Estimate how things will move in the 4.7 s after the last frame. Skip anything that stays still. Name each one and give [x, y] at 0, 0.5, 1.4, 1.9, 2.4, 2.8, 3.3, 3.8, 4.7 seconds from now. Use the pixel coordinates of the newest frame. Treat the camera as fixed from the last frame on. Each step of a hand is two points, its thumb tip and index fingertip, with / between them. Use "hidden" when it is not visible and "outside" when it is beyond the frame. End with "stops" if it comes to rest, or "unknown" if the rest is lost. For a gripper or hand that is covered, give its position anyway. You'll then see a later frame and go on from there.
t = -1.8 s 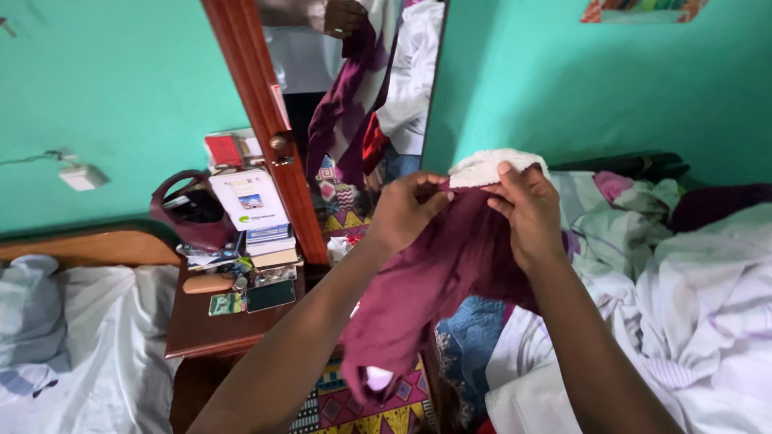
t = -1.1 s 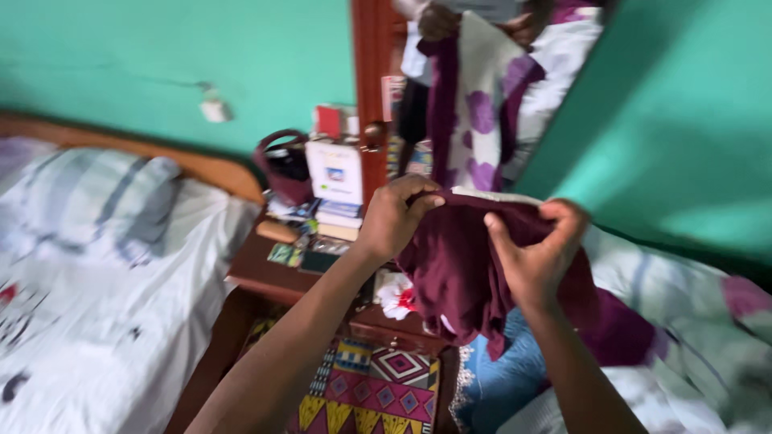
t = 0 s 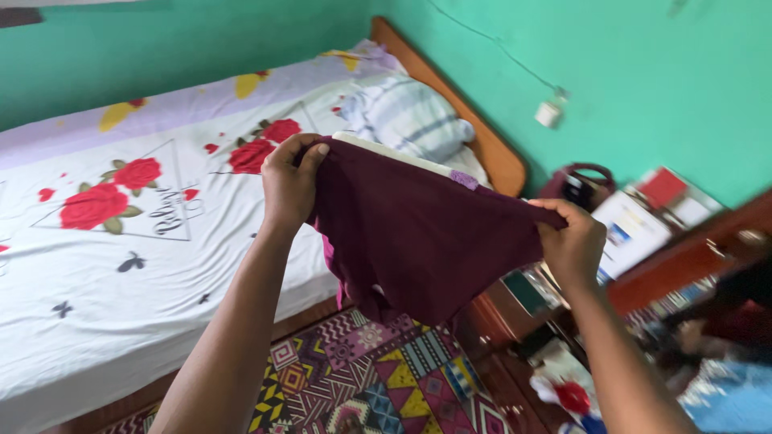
maroon pillowcase with white and purple floral panel: [416, 229] [334, 202] [250, 96] [297, 219] [314, 237] stops
left hand: [323, 147]/[320, 142] [173, 115]/[169, 111] outside [247, 238]/[253, 235] [246, 168]/[232, 165] [225, 144]/[222, 146] [261, 91]/[271, 100] [342, 104]/[342, 112] [390, 121]/[374, 131]
right hand: [540, 220]/[535, 201] [397, 130]/[391, 120] outside [361, 185]/[352, 185] [314, 152]/[317, 153] [318, 124]/[319, 139] [367, 87]/[358, 102] [445, 104]/[438, 119] [436, 138]/[436, 149]

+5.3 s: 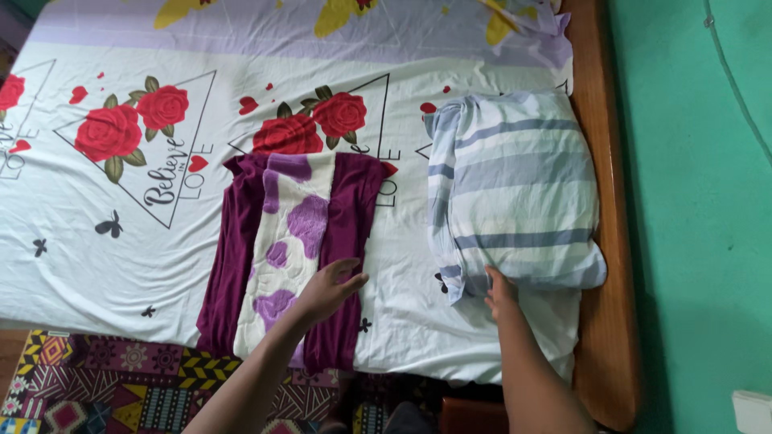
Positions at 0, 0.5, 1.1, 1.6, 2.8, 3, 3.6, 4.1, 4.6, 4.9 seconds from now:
blue and white striped pillowcase: [516, 193] [521, 209] [498, 195] [445, 232] [359, 268] [353, 278] [350, 296] [340, 312] [382, 310] [405, 349]
cream pillow with pastel circles: hidden hidden hidden hidden hidden hidden [315, 270] [319, 270] [312, 262] [321, 295]
left hand: [366, 277]/[355, 260] [331, 313]/[324, 300] [382, 277]/[379, 253] [388, 262]/[334, 180] [332, 309]/[321, 271] [311, 279]/[321, 271] [334, 299]/[343, 295] [329, 272]/[323, 262] [224, 217]/[224, 211] [226, 243]/[224, 235]
right hand: [486, 265]/[494, 274] [503, 272]/[501, 288] [493, 240]/[493, 252] [482, 191]/[482, 202] [351, 252]/[362, 240] [349, 256]/[364, 244] [354, 268]/[362, 256] [344, 283]/[356, 271] [506, 270]/[508, 266] [491, 273]/[508, 282]

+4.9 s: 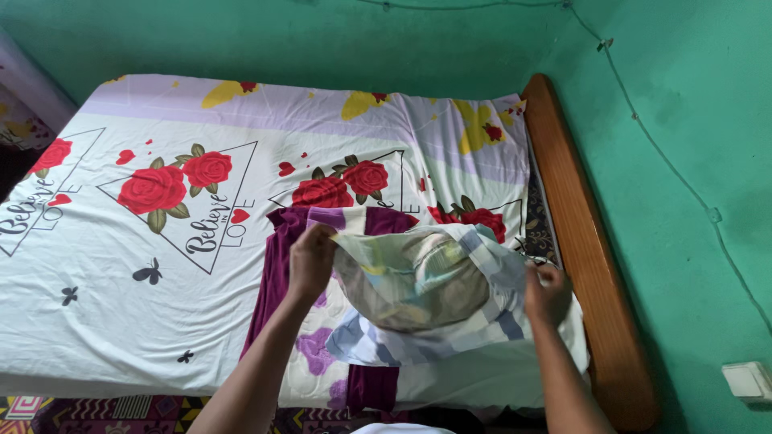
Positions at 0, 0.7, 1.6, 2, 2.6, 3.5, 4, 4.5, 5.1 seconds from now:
blue and white striped pillowcase: [476, 325] [455, 339] [408, 355] [408, 355] [407, 350] [381, 360] [381, 360] [381, 360] [381, 331]
cream pillow with pastel circles: [410, 280] [405, 308] [396, 285] [387, 286] [440, 194] [464, 203] [425, 218] [393, 231] [393, 231]
left hand: [331, 241]/[332, 234] [418, 280]/[409, 250] [401, 225]/[402, 212] [444, 238]/[451, 215] [368, 314]/[345, 277] [400, 303]/[388, 277] [344, 279]/[343, 276] [364, 339]/[355, 330] [391, 370]/[386, 371]
right hand: [528, 267]/[539, 276] [444, 248]/[449, 246] [475, 245]/[465, 237] [420, 266]/[432, 255] [538, 148]/[527, 128] [592, 125]/[560, 108] [507, 137]/[497, 133] [440, 259]/[438, 261] [445, 289]/[439, 293]

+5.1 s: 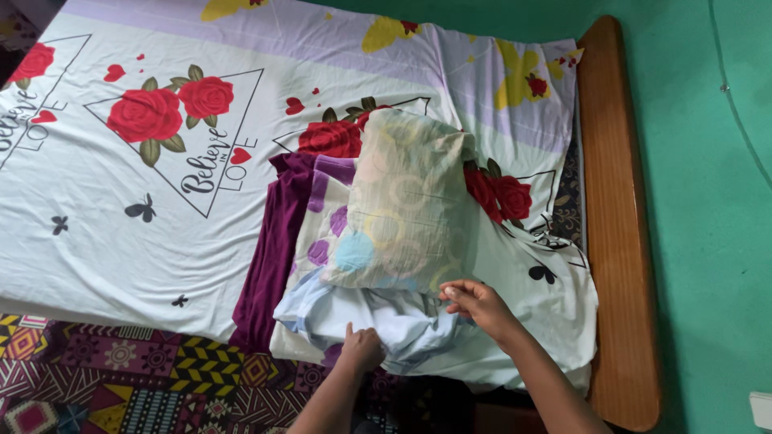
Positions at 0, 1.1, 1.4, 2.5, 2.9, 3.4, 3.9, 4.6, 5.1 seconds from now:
blue and white striped pillowcase: [374, 319] [502, 261] [468, 270] [566, 307] [533, 278] [400, 365] outside outside hidden
left hand: [379, 350]/[374, 348] [425, 216]/[425, 206] [401, 209]/[400, 206] [542, 290]/[514, 236] [506, 252]/[486, 220] [387, 316]/[358, 284] outside outside unknown
right hand: [453, 290]/[444, 290] [513, 223]/[497, 204] [504, 230]/[496, 213] [504, 255]/[505, 221] [549, 229]/[517, 205] [395, 298]/[372, 239] outside outside unknown

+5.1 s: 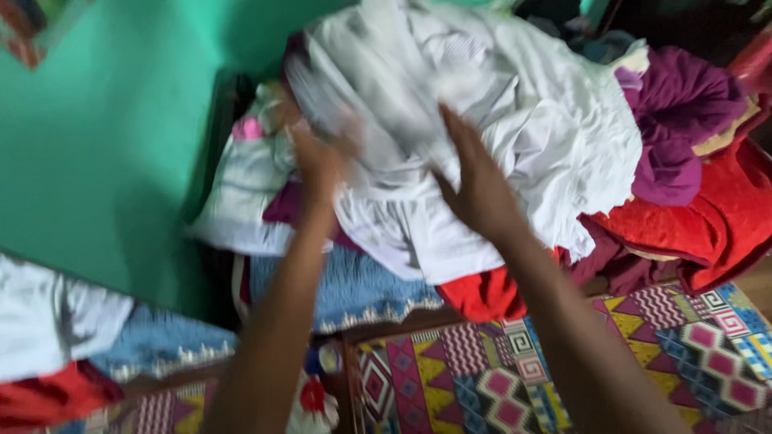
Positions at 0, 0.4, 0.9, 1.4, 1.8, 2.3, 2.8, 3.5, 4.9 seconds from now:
blue and white striped pillowcase: [362, 102] [315, 110] hidden hidden hidden hidden hidden hidden hidden
left hand: [335, 129]/[316, 114] [403, 162]/[378, 130] [714, 251]/[724, 207] outside unknown
right hand: [428, 171]/[442, 102] [523, 217]/[524, 200] outside outside unknown

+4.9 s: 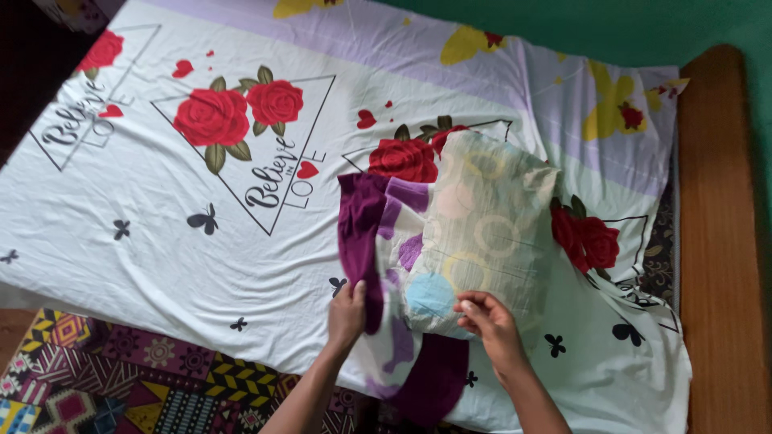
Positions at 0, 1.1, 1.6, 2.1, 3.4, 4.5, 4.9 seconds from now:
maroon pillowcase with white and purple floral panel: [388, 289] [445, 305] [368, 240] [315, 232] stops
cream pillow with pastel circles: [482, 239] [482, 239] [482, 239] [482, 239] [538, 265] [327, 328] [300, 313]
left hand: [361, 282]/[358, 290] [231, 197]/[268, 208] [286, 118]/[288, 124] [349, 302]/[344, 302] [417, 230]/[456, 263] [308, 355]/[307, 345] [279, 277]/[283, 273]
right hand: [466, 302]/[459, 299] [616, 335]/[609, 290] [459, 137]/[476, 126] [428, 284]/[429, 285] [605, 289]/[611, 243] [338, 422]/[354, 419] [329, 276]/[344, 264]

